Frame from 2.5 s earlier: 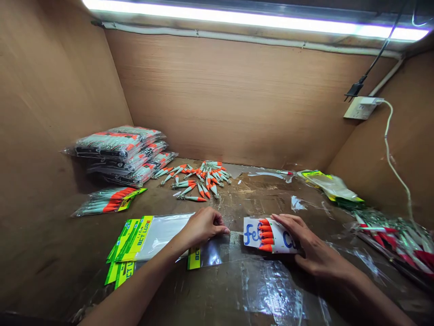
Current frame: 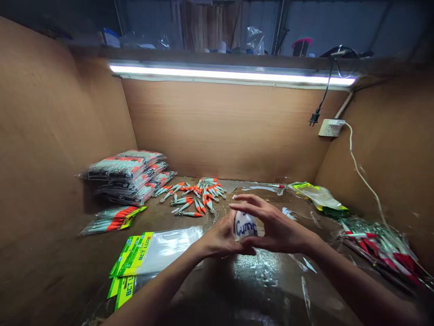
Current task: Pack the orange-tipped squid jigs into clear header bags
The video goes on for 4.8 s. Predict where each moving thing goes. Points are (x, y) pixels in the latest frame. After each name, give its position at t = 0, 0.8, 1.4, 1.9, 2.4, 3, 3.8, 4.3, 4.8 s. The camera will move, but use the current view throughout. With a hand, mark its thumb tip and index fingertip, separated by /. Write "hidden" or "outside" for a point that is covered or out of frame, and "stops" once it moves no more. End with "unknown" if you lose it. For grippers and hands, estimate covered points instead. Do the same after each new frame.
folded white card with blue lettering: (245, 226) (241, 218) (237, 213) (257, 184) (268, 200) stops
clear bag with yellow-green header: (227, 234) (233, 240) (238, 246) (242, 254) (242, 244) (241, 234) (242, 242) stops
bunch of orange-tipped squid jigs: hidden hidden (239, 245) (242, 250) (243, 240) (244, 230) (244, 234) stops
right hand: (246, 241)/(231, 207) (251, 188)/(248, 162) (233, 200)/(229, 178) (262, 170)/(265, 160) unknown

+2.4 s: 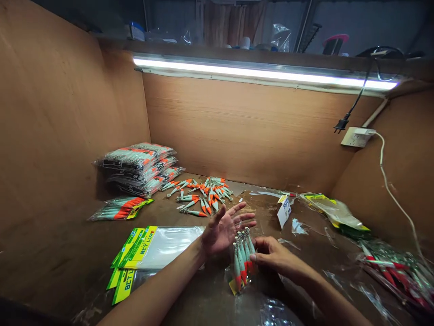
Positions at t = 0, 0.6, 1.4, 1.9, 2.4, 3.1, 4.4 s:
clear bag with yellow-green header: (249, 253) (249, 242) (249, 251) (251, 253) (249, 254) (250, 258) (254, 260)
bunch of orange-tipped squid jigs: (251, 249) (253, 238) (251, 242) (253, 244) (252, 246) (252, 250) (258, 254)
left hand: (224, 203)/(246, 204) (259, 237)/(256, 232) (263, 251)/(256, 251) (266, 254)/(259, 258) (261, 255)/(255, 256) (266, 256)/(257, 257) (260, 246)/(253, 244)

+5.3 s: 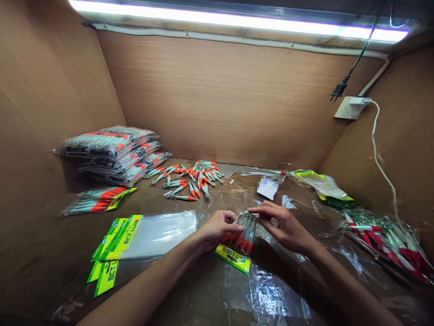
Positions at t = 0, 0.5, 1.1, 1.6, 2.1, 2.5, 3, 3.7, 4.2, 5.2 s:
clear bag with yellow-green header: (239, 240) (243, 244) (243, 240) (240, 243) (242, 240) (248, 255) (245, 261) (244, 247) (246, 258) (239, 262)
bunch of orange-tipped squid jigs: (241, 234) (246, 236) (246, 233) (243, 234) (244, 233) (247, 249) (243, 254) (242, 241) (245, 251) (241, 255)
left hand: (246, 228)/(237, 225) (242, 234)/(237, 232) (245, 228)/(241, 226) (247, 232)/(244, 224) (248, 227)/(248, 219) (245, 214)/(247, 219) (240, 220)/(237, 229) (241, 212)/(241, 206) (245, 217)/(246, 211) (242, 256)/(246, 205)
right hand: (260, 218)/(249, 211) (260, 217)/(250, 209) (261, 218)/(250, 212) (262, 210)/(259, 193) (258, 208)/(252, 211) (251, 216)/(248, 214) (236, 216)/(233, 217) (291, 185)/(286, 186) (252, 217)/(248, 217) (252, 230)/(247, 231)

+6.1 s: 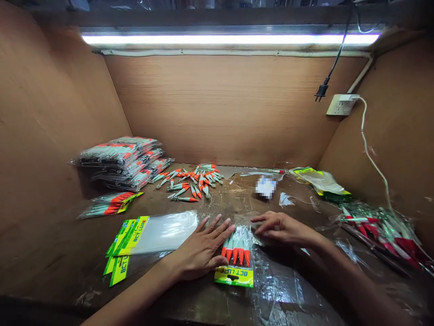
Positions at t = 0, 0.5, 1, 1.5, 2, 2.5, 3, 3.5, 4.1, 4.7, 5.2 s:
folded white card with blue lettering: (265, 187) (265, 187) (265, 187) (260, 187) (209, 193) (154, 183) (153, 178) (177, 179) (198, 190) (205, 201) (206, 199)
clear bag with yellow-green header: (237, 254) (236, 261) (161, 237) (96, 215) stops
bunch of orange-tipped squid jigs: (237, 246) (235, 253) (160, 234) (91, 216) stops
orange-tipped squid jig: hidden hidden hidden hidden hidden hidden hidden hidden (213, 169) (203, 202) (202, 206)
left hand: (230, 260)/(235, 226) (235, 245)/(231, 229) unknown
right hand: (264, 237)/(257, 239) (251, 236)/(246, 223) (279, 198)/(277, 193) (259, 196)/(259, 183) (206, 183)/(205, 185) (173, 179)/(167, 176) (186, 170)/(183, 170) (210, 184)/(209, 181) (216, 172)/(217, 173) (208, 201)/(207, 201) (226, 179)/(221, 179)

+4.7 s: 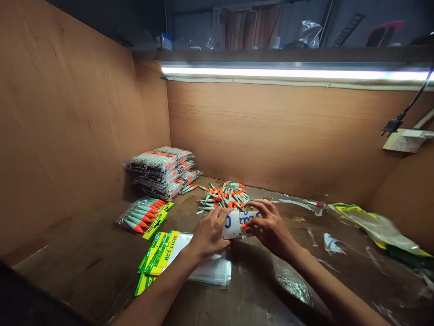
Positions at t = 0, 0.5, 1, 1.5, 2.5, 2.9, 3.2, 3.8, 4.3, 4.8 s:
folded white card with blue lettering: (239, 224) (239, 220) (219, 203) (233, 218) (234, 226) (237, 230) (234, 216) (235, 223) (237, 239) (240, 230)
orange-tipped squid jig: (243, 226) (241, 230) (238, 229) (235, 228) (237, 235) (239, 239) (236, 226) (238, 231) (240, 249) (242, 239)
orange-tipped squid jig: hidden hidden (244, 198) (273, 190) (238, 230) (239, 234) (236, 221) (238, 227) (240, 244) (242, 234)
orange-tipped squid jig: hidden hidden hidden hidden hidden (215, 184) (246, 202) (238, 220) (240, 233) (242, 225)
orange-tipped squid jig: (189, 188) (189, 188) (189, 188) (189, 188) (189, 188) (189, 188) (189, 188) (189, 188) (186, 192) (237, 188)
left hand: (227, 239)/(234, 211) (223, 233)/(230, 207) (213, 218)/(209, 196) (219, 232)/(224, 206) (225, 243)/(228, 213) (226, 249)/(230, 216) (226, 237)/(226, 206) (227, 245)/(227, 211) (229, 258)/(229, 221) (232, 254)/(231, 216)
right hand: (250, 226)/(248, 226) (266, 203)/(259, 202) (247, 203)/(244, 204) (272, 186)/(271, 178) (228, 193)/(230, 198) (219, 188)/(220, 190) (254, 202)/(251, 201) (230, 202)/(232, 206) (187, 193)/(187, 189) (243, 195)/(241, 196)

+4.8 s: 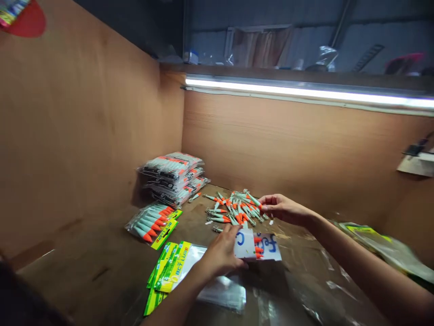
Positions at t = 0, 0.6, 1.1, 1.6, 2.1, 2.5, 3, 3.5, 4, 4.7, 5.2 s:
folded white card with blue lettering: (256, 245) (256, 245) (258, 258) (259, 259) (265, 249) (269, 253) (267, 248) (291, 263) (299, 285) (300, 267) (308, 257)
orange-tipped squid jig: (258, 256) (266, 259) (261, 271) (262, 273) (267, 262) (273, 269) (276, 263) (304, 265) hidden hidden (297, 258)
orange-tipped squid jig: (258, 251) (266, 253) (261, 266) (262, 267) (267, 256) (274, 262) (276, 256) (301, 258) hidden hidden (299, 254)
orange-tipped squid jig: (258, 241) (265, 247) (262, 259) (262, 258) (268, 248) (274, 254) (274, 249) (297, 252) hidden hidden (300, 249)
orange-tipped squid jig: (254, 200) (265, 240) (261, 251) (259, 251) (268, 241) (276, 249) (275, 244) (298, 250) hidden hidden (306, 246)
orange-tipped squid jig: (195, 197) (195, 197) (195, 197) (198, 190) (286, 217) (279, 240) (271, 235) (290, 244) hidden hidden (306, 243)
clear bag with yellow-green header: (193, 272) (193, 272) (193, 272) (193, 272) (193, 272) (193, 272) (193, 272) (193, 272) (205, 271) (230, 256) (249, 277)
left hand: (248, 272)/(245, 229) (253, 268)/(253, 230) (246, 277)/(248, 238) (247, 277)/(247, 240) (246, 262)/(255, 230) (250, 265)/(263, 234) (256, 268)/(261, 231) (267, 279)/(258, 234) (219, 245)/(216, 242) (245, 230)/(240, 220) (261, 250)/(249, 252)
right hand: (262, 208)/(257, 209) (265, 237)/(268, 242) (216, 199)/(212, 200) (199, 192)/(199, 189) (296, 227)/(289, 223) (290, 244)/(287, 245) (287, 247)/(278, 230) (307, 263)/(298, 244) (298, 287)/(301, 253) (305, 289)/(304, 257) (333, 290)/(316, 241)

